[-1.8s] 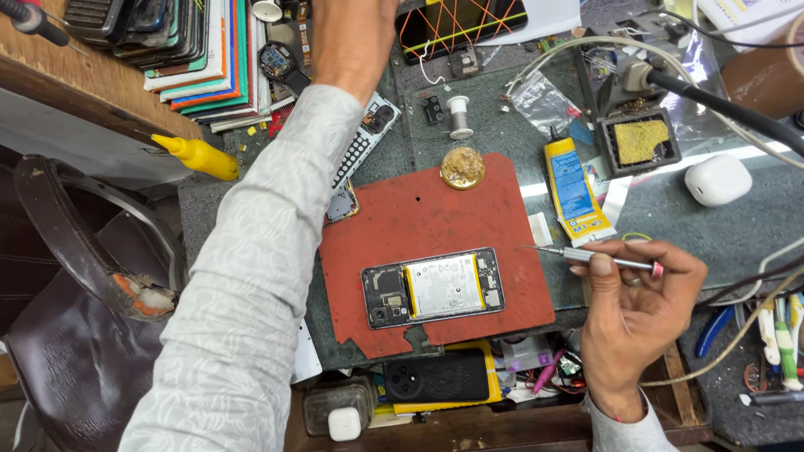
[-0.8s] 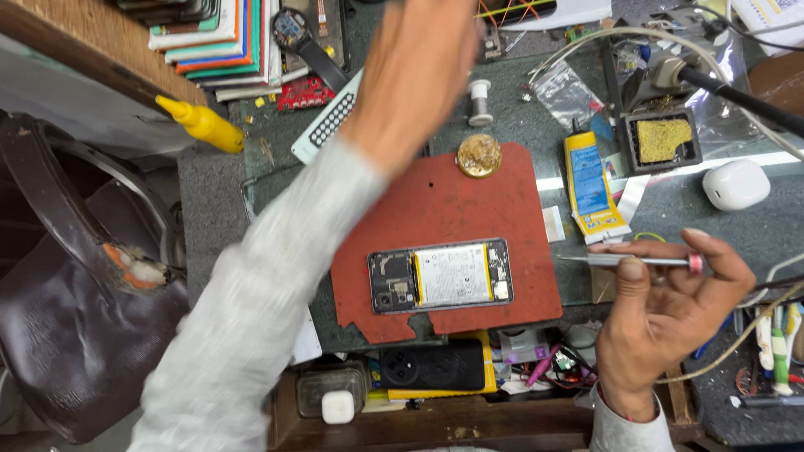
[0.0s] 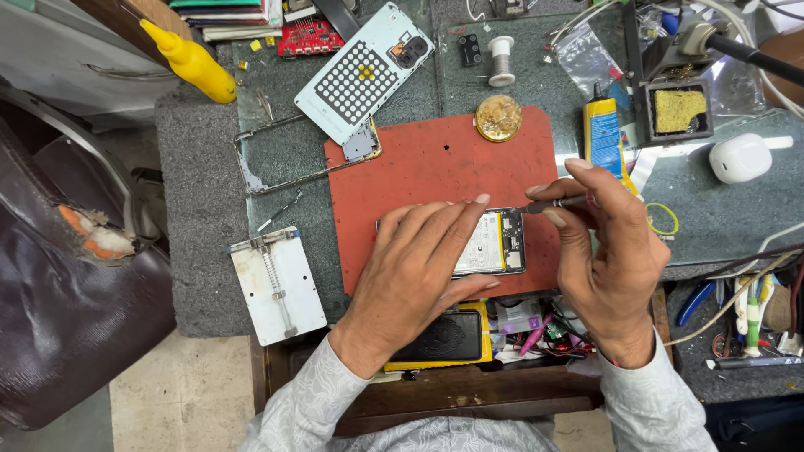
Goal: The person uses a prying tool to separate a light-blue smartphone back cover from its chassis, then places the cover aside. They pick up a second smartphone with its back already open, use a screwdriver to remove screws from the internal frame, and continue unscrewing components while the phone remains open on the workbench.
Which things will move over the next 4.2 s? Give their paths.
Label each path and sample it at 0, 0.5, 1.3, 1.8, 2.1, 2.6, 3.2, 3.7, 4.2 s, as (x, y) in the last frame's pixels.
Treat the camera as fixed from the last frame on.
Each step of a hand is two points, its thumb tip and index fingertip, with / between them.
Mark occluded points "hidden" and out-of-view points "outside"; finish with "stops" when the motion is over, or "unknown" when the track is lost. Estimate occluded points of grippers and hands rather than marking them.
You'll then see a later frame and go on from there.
open smartphone with exposed battery: (457, 244) (454, 245) (445, 239) (445, 238) (444, 240) (441, 244) (448, 249) stops
precision screwdriver with pink cap: (560, 203) (552, 207) (468, 201) (438, 197) (437, 193) (428, 198) (431, 201) (428, 202) (425, 206)
left hand: (495, 286)/(480, 195) (433, 289)/(387, 208) (410, 272)/(366, 204) (409, 271)/(365, 205) (408, 272)/(368, 207) (409, 264)/(372, 206) (441, 206)/(423, 188) (433, 211)/(437, 180) (357, 225)/(367, 194)
right hand: (556, 204)/(579, 160) (546, 205)/(579, 165) (475, 204)/(481, 161) (448, 195)/(438, 156) (424, 195)/(429, 161) (419, 205)/(408, 178) (455, 204)/(416, 184) (452, 207)/(405, 178) (461, 220)/(438, 198)

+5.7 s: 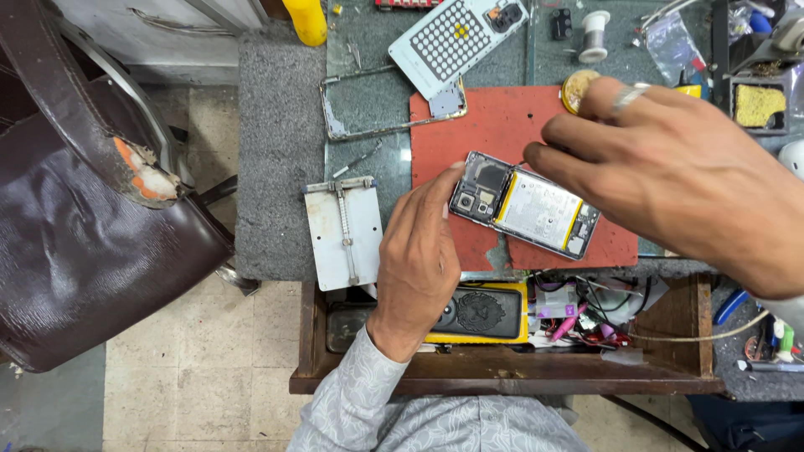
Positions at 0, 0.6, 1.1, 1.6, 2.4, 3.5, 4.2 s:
precision screwdriver with pink cap: (528, 159) (648, 242) (629, 292) (613, 296) (609, 300) (627, 302) (652, 325)
black smartphone with round camera: (470, 313) (489, 313) (480, 296) (480, 295) (504, 292) stops
flat yellow Meetou packet: (523, 313) (523, 313) (487, 332) (486, 345) (487, 339) (523, 373) (580, 303)
left hand: (440, 214)/(454, 165) (479, 333)/(497, 315) (481, 322)/(482, 292) (465, 285)/(468, 278) (494, 334)/(496, 275) (462, 365)/(469, 356) (494, 302)/(476, 293)
right hand: (586, 181)/(548, 147) (643, 244)/(646, 225) (634, 293)/(638, 282) (615, 299)/(620, 288) (617, 305)/(623, 294) (641, 308)/(645, 302) (660, 329)/(666, 325)

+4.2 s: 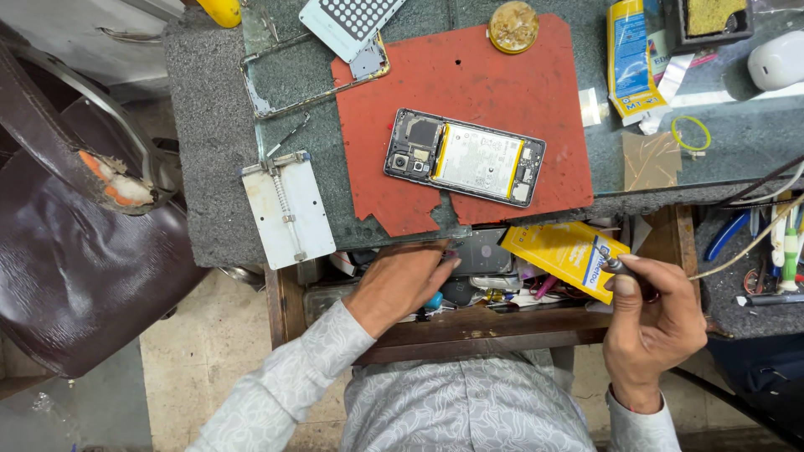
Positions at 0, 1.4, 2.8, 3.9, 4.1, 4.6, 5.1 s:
precision screwdriver with pink cap: (617, 267) (620, 259) (495, 264) (453, 131) (446, 137) (427, 131) (429, 137)
small turquoise plastic tool: (433, 301) (433, 301) (411, 284) hidden hidden hidden hidden
left hand: (456, 264)/(440, 257) (479, 262)/(482, 249) (456, 267)/(460, 244) (411, 224)/(408, 191) stops
right hand: (624, 270)/(632, 266) (625, 265)/(636, 263) (509, 267)/(511, 253) (460, 136)/(460, 87) (451, 145)/(450, 98) (428, 141)/(414, 96) (455, 134)/(428, 93)

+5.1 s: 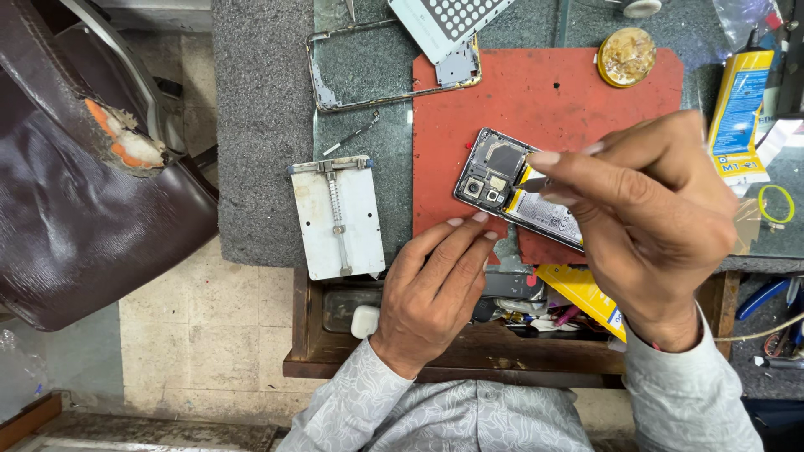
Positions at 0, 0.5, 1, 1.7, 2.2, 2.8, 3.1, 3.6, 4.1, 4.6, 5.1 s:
open smartphone with exposed battery: (533, 195) (530, 194) (528, 195) (549, 197) (537, 193) stops
precision screwdriver with pink cap: (540, 185) (542, 182) (541, 187) (609, 194) (580, 202) (576, 203) (569, 204) (557, 203) (558, 202) (557, 202) (564, 215)
left hand: (480, 260)/(487, 231) (479, 264)/(488, 231) (481, 260)/(490, 231) (497, 233)/(488, 210) (484, 232)/(485, 212) (478, 232)/(481, 211) stops
right hand: (568, 184)/(559, 140) (555, 188)/(544, 147) (560, 181)/(554, 136) (602, 190)/(667, 163) (584, 209)/(599, 201) (596, 226)/(580, 185) (580, 219)/(568, 184) (562, 209)/(553, 187) (562, 209)/(552, 190) (560, 209)/(551, 187) (584, 229)/(567, 208)

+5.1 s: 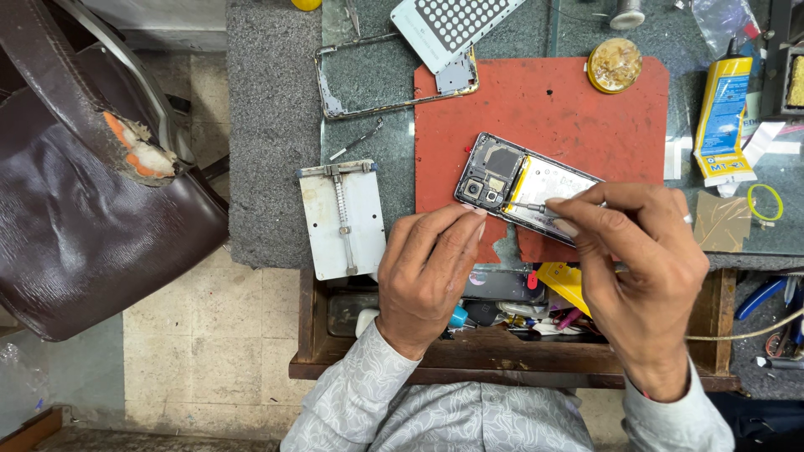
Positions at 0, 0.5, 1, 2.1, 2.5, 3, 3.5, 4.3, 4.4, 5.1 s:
precision screwdriver with pink cap: (559, 211) (571, 214) (528, 202) (517, 207) (510, 208) (519, 209) (509, 218) (526, 215) (533, 200) (526, 208)
right hand: (579, 225)/(561, 204) (585, 245)/(534, 206) (509, 219)/(522, 163) (564, 225)/(522, 192) (505, 223)/(514, 193) (512, 218)/(523, 196) (535, 232)/(519, 206) (560, 217)/(531, 175) (573, 216)/(541, 168) (557, 220)/(541, 180)

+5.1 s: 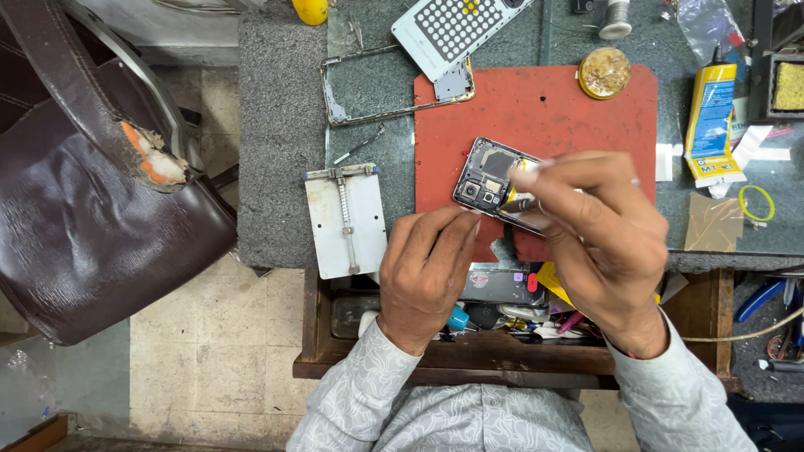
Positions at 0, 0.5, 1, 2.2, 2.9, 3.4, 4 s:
precision screwdriver with pink cap: (519, 205) (538, 198) (585, 202) (513, 185) (480, 182) (454, 185) (471, 183)
left hand: (471, 226)/(471, 208) (470, 230)/(472, 208) (489, 236)/(484, 220) (458, 244)/(455, 226) stops
right hand: (549, 216)/(531, 177) (536, 203)/(563, 144) (564, 208)/(626, 159) (512, 190)/(530, 140) (477, 191)/(473, 143) (462, 197)/(445, 160) (479, 188)/(456, 152)

